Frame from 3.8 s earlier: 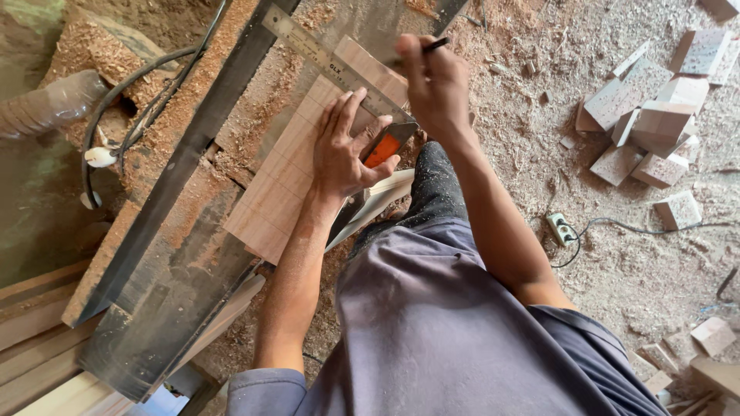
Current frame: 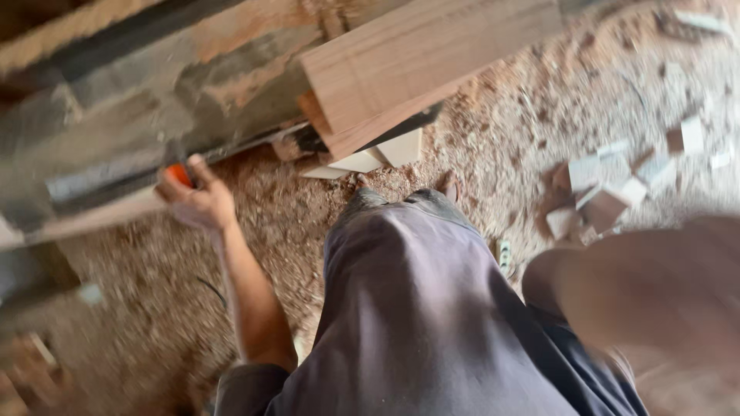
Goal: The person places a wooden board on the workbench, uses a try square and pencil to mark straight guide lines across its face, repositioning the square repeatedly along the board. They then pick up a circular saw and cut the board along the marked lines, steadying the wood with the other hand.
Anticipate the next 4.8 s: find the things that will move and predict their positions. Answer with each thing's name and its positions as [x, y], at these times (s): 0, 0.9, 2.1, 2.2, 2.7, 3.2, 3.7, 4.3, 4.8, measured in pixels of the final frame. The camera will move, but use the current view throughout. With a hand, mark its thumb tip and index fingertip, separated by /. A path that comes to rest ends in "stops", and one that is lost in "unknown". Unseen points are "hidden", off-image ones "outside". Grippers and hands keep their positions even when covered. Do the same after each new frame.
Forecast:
try square with orange label: [177, 173] [156, 129] stops
wooden board with pencil lines: [428, 64] [419, 61] hidden hidden hidden [423, 32] [426, 41] [407, 57] [409, 59]
black circular saw: hidden [423, 362] [386, 352] [384, 350] [386, 359] [421, 368] [502, 294] [613, 187] [576, 118]
left hand: [196, 160]/[169, 169] [384, 99]/[396, 33] [311, 385]/[337, 364] [307, 384]/[334, 363] [325, 376]/[344, 355] [373, 205]/[370, 202] [396, 119]/[384, 29] [409, 120]/[399, 28] [412, 64]/[384, 27]

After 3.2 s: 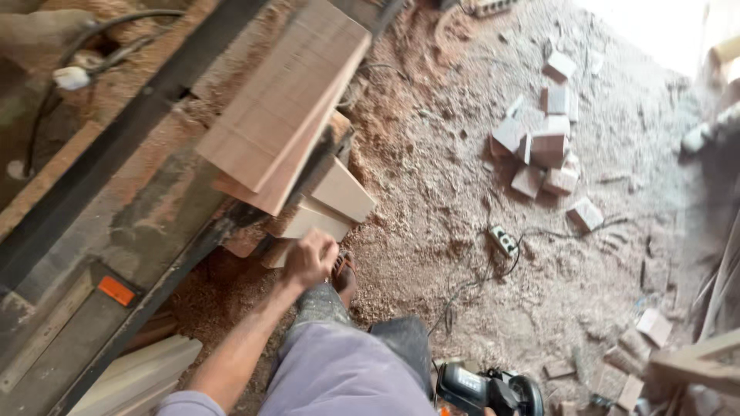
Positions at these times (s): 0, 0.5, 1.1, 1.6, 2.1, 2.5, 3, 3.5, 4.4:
wooden board with pencil lines: [283, 95] [290, 99] [285, 119] [287, 119] [285, 113] [287, 111] [288, 113] stops
black circular saw: [491, 391] [495, 255] [499, 109] [421, 75] [397, 79] [403, 90] [406, 91] [409, 92] [406, 85]
left hand: [333, 249]/[330, 250] [303, 165]/[252, 108] [317, 162]/[264, 102] [290, 120]/[253, 108] [288, 110]/[253, 102] [304, 106]/[269, 96] [302, 111]/[280, 99] [302, 114]/[280, 98] [307, 116]/[282, 97]
right hand: [476, 388]/[486, 365] [484, 270]/[501, 246] [509, 117]/[509, 88] [470, 73]/[467, 64] [443, 54]/[430, 49] [435, 51]/[425, 47] [430, 55]/[426, 45] [431, 52]/[423, 46] [423, 44]/[422, 37]

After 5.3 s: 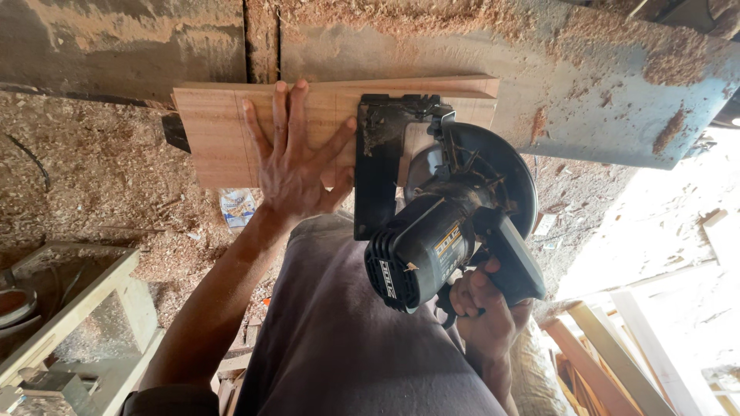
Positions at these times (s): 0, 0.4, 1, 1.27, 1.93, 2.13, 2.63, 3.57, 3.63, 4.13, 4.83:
wooden board with pencil lines: [335, 139] [337, 137] [337, 139] [338, 140] [343, 137] [342, 136] [337, 136] [341, 146] [340, 148] [337, 138] [354, 128]
black circular saw: [451, 214] [456, 199] [460, 184] [462, 177] [470, 145] [473, 126] [477, 83] [455, 134] [454, 138] [443, 164] [502, 310]
left hand: [355, 164]/[355, 117] [358, 168]/[354, 118] [355, 170]/[354, 125] [356, 169]/[355, 122] [357, 171]/[356, 124] [356, 170]/[356, 122] [352, 163]/[355, 115] [345, 121]/[324, 58] [340, 114]/[324, 58] [336, 87]/[324, 77] [382, 66]/[358, 62]
right hand: [482, 278]/[491, 267] [490, 267]/[497, 250] [497, 252]/[507, 238] [499, 243]/[509, 230] [512, 219]/[523, 190] [519, 203]/[532, 167] [521, 157]/[549, 129] unknown

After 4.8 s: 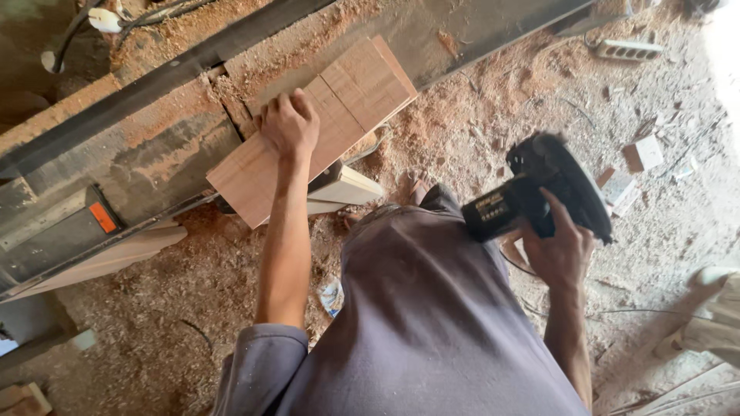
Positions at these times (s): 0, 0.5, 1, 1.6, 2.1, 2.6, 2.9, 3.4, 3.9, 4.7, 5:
wooden board with pencil lines: [312, 131] [306, 141] [302, 254] stops
black circular saw: [538, 194] [531, 180] [507, 178] [450, 297] [442, 343] stops
left hand: [301, 82]/[297, 97] [338, 76]/[325, 85] [495, 208]/[512, 161] [447, 326]/[475, 306] [427, 389]/[459, 380] [424, 397]/[454, 393] [424, 394]/[456, 385] [431, 383]/[460, 372] [435, 385]/[461, 372] [433, 378]/[459, 367] [431, 379]/[458, 366]
right hand: [524, 218]/[546, 184] [517, 208]/[531, 173] [489, 249]/[475, 225] [517, 337]/[511, 337] [485, 396]/outside [475, 415]/outside [474, 415]/outside [470, 409]/[502, 371] [473, 409]/[502, 357] [473, 403]/[492, 349] [471, 399]/[490, 347]

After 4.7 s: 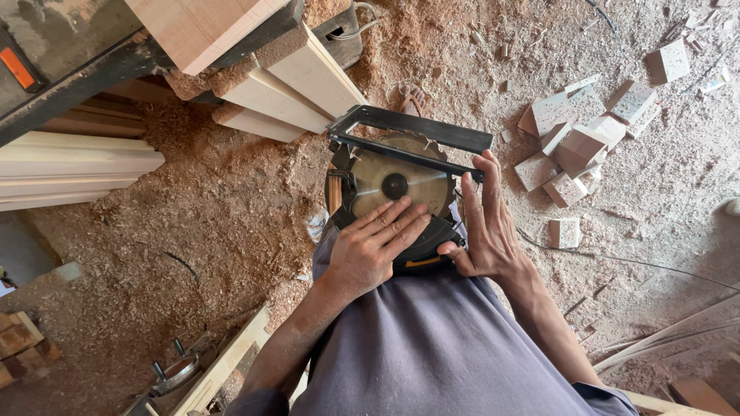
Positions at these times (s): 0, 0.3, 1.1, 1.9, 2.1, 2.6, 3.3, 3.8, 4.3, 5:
wooden board with pencil lines: [206, 24] [206, 24] [206, 24] [206, 24] [206, 24] [206, 24] [206, 24] outside outside outside
black circular saw: [404, 188] [403, 188] [412, 177] [418, 160] [422, 154] [417, 119] outside outside outside outside
left hand: [397, 233]/[427, 213] [395, 233]/[425, 211] [406, 223]/[436, 198] [420, 205]/[443, 178] [429, 199]/[447, 168] [429, 154]/[446, 120] outside outside outside outside
right hand: [440, 247]/[465, 173] [437, 244]/[462, 172] [476, 222]/[478, 224] [485, 200]/[487, 204] [494, 191]/[488, 199] [451, 187]/[462, 178] outside outside outside outside

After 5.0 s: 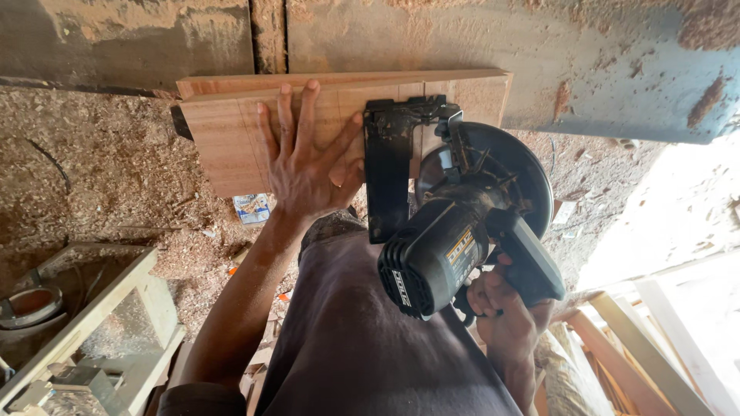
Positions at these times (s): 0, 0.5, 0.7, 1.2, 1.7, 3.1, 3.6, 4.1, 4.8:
black circular saw: [465, 214] [476, 184] [480, 173] [485, 153] [488, 90] [443, 99] [443, 92] [554, 224] [543, 312]
left hand: [359, 156]/[360, 116] [360, 163]/[361, 120] [365, 162]/[361, 120] [365, 164]/[363, 123] [364, 162]/[362, 117] [354, 140]/[349, 95] [345, 127]/[337, 77] [347, 98]/[334, 56] [323, 105]/[313, 81]
right hand: [494, 282]/[503, 262] [510, 254]/[521, 235] [516, 242]/[528, 226] [527, 223]/[537, 199] [538, 167]/[554, 126] [509, 87]/[502, 120] [512, 68]/[480, 101] [533, 276]/[563, 258] [522, 367]/[556, 347]

